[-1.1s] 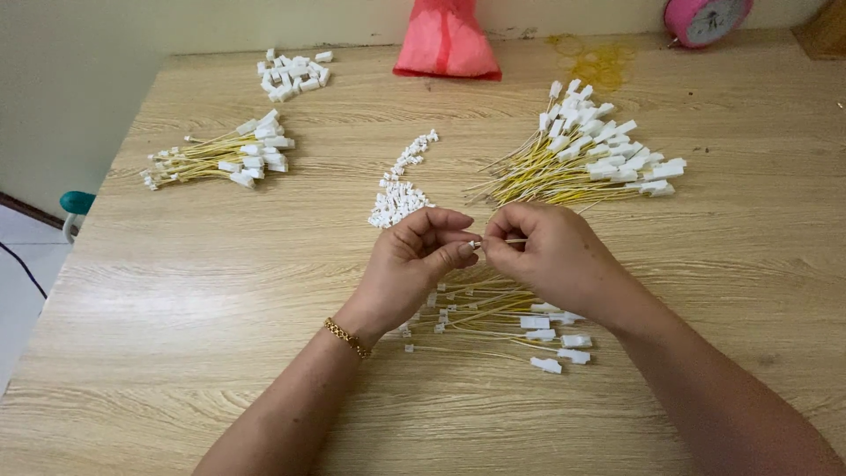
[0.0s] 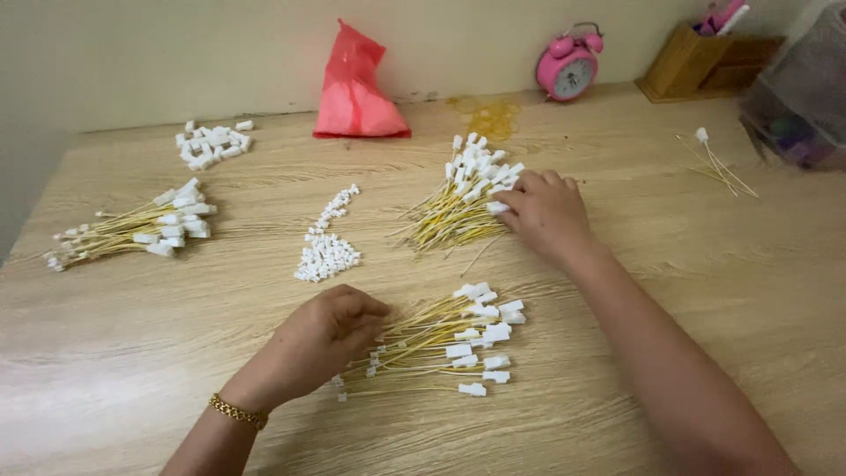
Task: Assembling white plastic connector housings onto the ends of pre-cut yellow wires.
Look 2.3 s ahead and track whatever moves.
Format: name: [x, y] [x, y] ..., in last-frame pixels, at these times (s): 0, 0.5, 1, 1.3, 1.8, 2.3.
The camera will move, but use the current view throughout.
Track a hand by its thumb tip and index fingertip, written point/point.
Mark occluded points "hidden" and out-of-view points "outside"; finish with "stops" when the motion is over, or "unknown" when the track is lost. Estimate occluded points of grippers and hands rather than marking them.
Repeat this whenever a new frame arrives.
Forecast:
yellow wire with white connector: [476, 217] [420, 237] [418, 259] [393, 254] [367, 272] [368, 277]
left hand: [378, 330]/[386, 316] [399, 265]/[388, 220] [362, 279]/[371, 282] [348, 278]/[355, 274] [352, 287]/[363, 277] [353, 284]/[360, 283]
right hand: [500, 215]/[498, 200] [464, 233]/[459, 224] [476, 256]/[477, 251] [421, 275]/[416, 232] [373, 278]/[374, 270] [373, 282]/[372, 280]

